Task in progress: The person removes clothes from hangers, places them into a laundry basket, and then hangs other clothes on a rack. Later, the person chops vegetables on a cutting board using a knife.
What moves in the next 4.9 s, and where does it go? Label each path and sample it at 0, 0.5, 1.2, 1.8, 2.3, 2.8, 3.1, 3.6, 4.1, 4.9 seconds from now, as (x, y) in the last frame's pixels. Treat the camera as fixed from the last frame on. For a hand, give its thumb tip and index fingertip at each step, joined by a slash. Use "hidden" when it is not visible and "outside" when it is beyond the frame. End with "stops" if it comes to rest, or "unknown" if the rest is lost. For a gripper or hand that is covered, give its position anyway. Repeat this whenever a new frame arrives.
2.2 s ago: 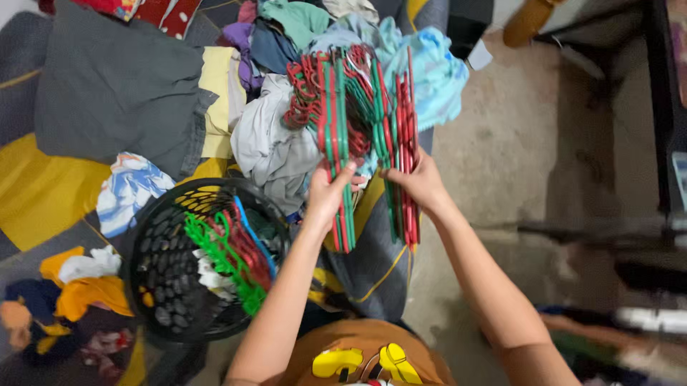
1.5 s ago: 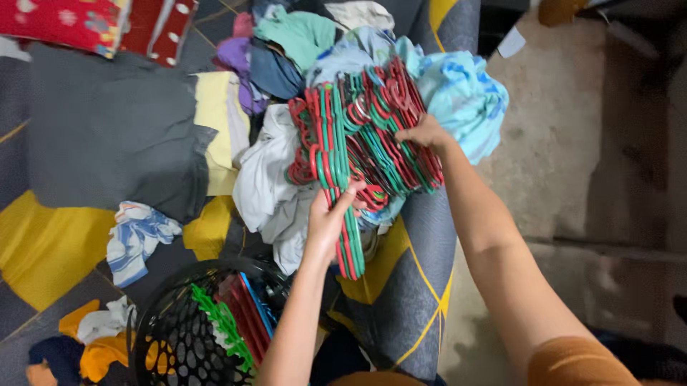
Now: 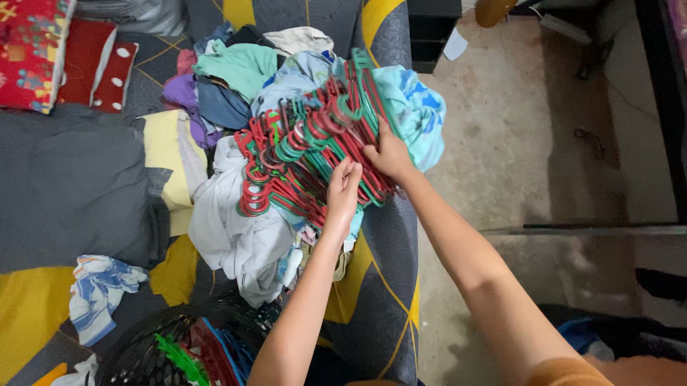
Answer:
bunch of green and red hangers: (363, 107) (365, 123) (378, 136) stops
left hand: (356, 168)/(349, 161) (352, 188)/(347, 177) (562, 371)/(568, 358) outside outside outside outside outside outside outside
right hand: (369, 150)/(382, 116) (370, 149)/(391, 117) outside outside outside outside outside outside outside outside

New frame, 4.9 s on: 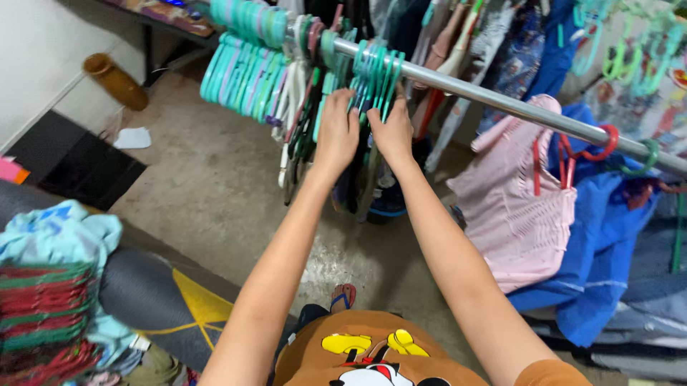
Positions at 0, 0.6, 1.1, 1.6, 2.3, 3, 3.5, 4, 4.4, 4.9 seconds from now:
bunch of small clothes on teal hangers: (367, 123) (463, 177) (494, 189) (478, 183) (474, 187) (478, 173) stops
bunch of teal and maroon hangers: (322, 91) (322, 91) (322, 91) (322, 91) (322, 91) (322, 91) (342, 79) (359, 92) (325, 71) (308, 87)
left hand: (355, 109)/(351, 91) (474, 145)/(465, 115) (498, 149)/(489, 134) (457, 130)/(450, 119) (426, 127)/(413, 113) (275, 212)/(271, 203) (245, 164)/(247, 157) (281, 115)/(275, 105) (288, 104)/(282, 95) (251, 148)/(244, 140)
right hand: (374, 109)/(398, 90) (505, 156)/(504, 147) (542, 163)/(533, 162) (547, 173)/(569, 158) (468, 190)/(480, 167) (314, 106)/(343, 79) (331, 76)/(360, 59) (352, 99)/(376, 82) (308, 87)/(341, 70) (266, 158)/(252, 140)

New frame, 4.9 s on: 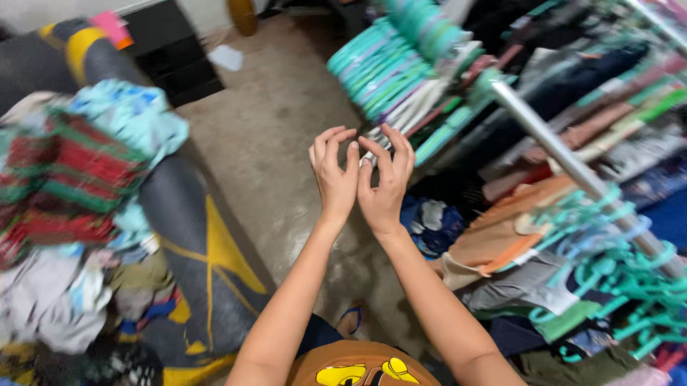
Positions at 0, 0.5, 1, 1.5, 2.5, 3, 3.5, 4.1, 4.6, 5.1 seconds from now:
green clip hanger: outside outside outside outside outside (77, 315) (109, 261) (130, 242) (105, 324) (65, 344)
red clip hanger with socks: hidden outside outside outside outside (83, 309) (106, 264) (146, 238) (112, 311) (76, 326)
bunch of red and blue clip hangers: outside outside outside (89, 379) outside (92, 314) (130, 259) (152, 230) (123, 300) (114, 289)
left hand: (355, 144)/(353, 132) (139, 284)/(129, 278) outside outside outside outside/(38, 378) (148, 326)/(90, 319) (119, 308)/(111, 299) (122, 298)/(111, 295) (82, 332)/(80, 326)
right hand: (366, 162)/(364, 139) (141, 286)/(121, 275) outside outside/(99, 373) outside (92, 333)/(89, 320) (132, 271)/(137, 270) (155, 256)/(157, 247) (135, 320)/(132, 307) (133, 292)/(137, 300)

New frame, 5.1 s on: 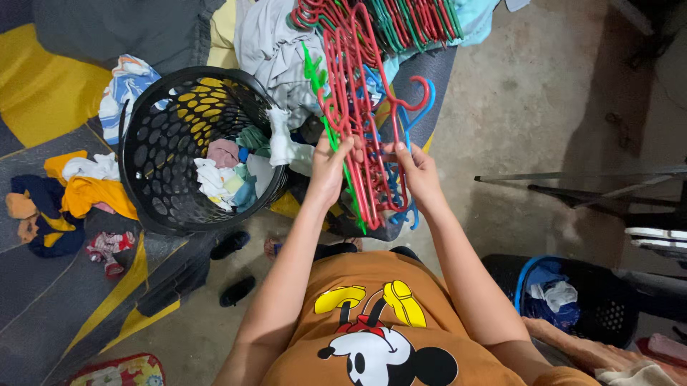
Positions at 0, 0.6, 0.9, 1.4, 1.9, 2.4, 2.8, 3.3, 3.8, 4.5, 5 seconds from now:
green clip hanger: (333, 134) (335, 125) (353, 105) (370, 120) (342, 134) (347, 122) (345, 159) (328, 189) (314, 140) (282, 110) (309, 108)
red clip hanger with socks: (346, 129) (350, 126) (367, 122) (377, 125) (356, 134) (357, 133) (355, 158) (336, 194) (322, 140) (291, 112) (316, 116)
bunch of red and blue clip hangers: (389, 129) (389, 138) (392, 129) (404, 138) (390, 136) (392, 118) (385, 99) (376, 107) (461, 107) (404, 142) (410, 123)
left hand: (350, 137)/(349, 131) (354, 124)/(351, 126) (372, 134)/(365, 137) (375, 145)/(373, 140) (362, 141)/(359, 138) (356, 140)/(351, 145) (357, 149)/(347, 171) (338, 137)/(347, 154) (323, 142)/(321, 132) (294, 126)/(291, 122) (314, 122)/(316, 119)
right hand: (398, 144)/(385, 150) (399, 152)/(390, 169) (396, 155)/(384, 166) (384, 161)/(385, 151) (380, 161)/(386, 154) (381, 152)/(393, 150) (385, 147)/(397, 143) (379, 157)/(388, 151) (477, 107)/(469, 125) (420, 140)/(414, 148) (427, 115)/(429, 130)

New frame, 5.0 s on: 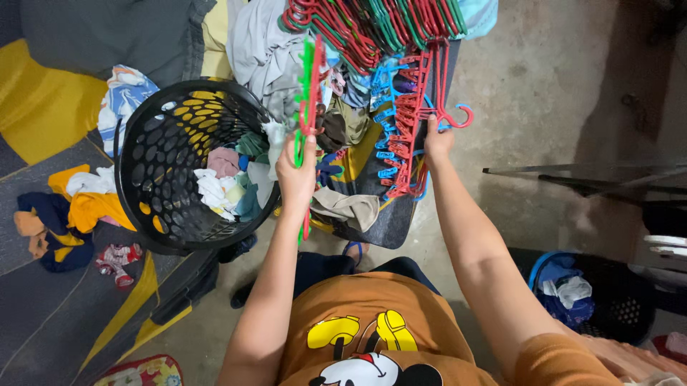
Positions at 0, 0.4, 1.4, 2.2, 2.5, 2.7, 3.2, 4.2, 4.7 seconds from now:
green clip hanger: (304, 123) (329, 128) (290, 136) (373, 124) (397, 133) (405, 139) (381, 165) stops
red clip hanger with socks: (312, 129) (338, 125) (375, 123) (491, 238) (478, 307) outside (618, 361) outside outside
left hand: (310, 137)/(313, 132) (335, 129)/(340, 128) (300, 120)/(298, 120) (414, 128)/(385, 90) (443, 143)/(419, 97) (442, 160)/(427, 112) (470, 192)/(463, 152) (629, 286)/(641, 265) (660, 313)/(672, 302)
right hand: (432, 112)/(433, 127) (376, 152)/(370, 142) (372, 165)/(378, 147) (502, 316)/(490, 287) outside/(478, 379) outside outside outside outside

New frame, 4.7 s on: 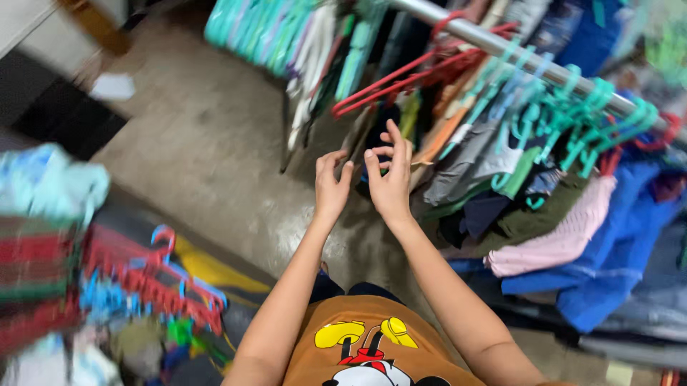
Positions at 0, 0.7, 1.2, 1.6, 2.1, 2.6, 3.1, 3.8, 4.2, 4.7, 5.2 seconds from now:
red clip hanger with socks: (413, 75) (413, 75) (413, 75) (413, 75) (413, 75) (413, 75) (413, 75) (413, 75) (413, 75) (423, 99) (439, 120)
dusty pink socks: outside outside outside outside outside outside outside (340, 255) (347, 182) (376, 112) (399, 92)
left hand: (349, 163)/(344, 152) outside outside outside outside outside outside (321, 234)/(324, 226) (349, 144)/(354, 142) (379, 98)/(378, 98) (404, 89)/(399, 90)
right hand: (369, 151)/(389, 121) outside outside outside outside outside outside (402, 192)/(405, 165) (440, 90)/(449, 81) (448, 57)/(431, 60) (444, 79)/(425, 79)

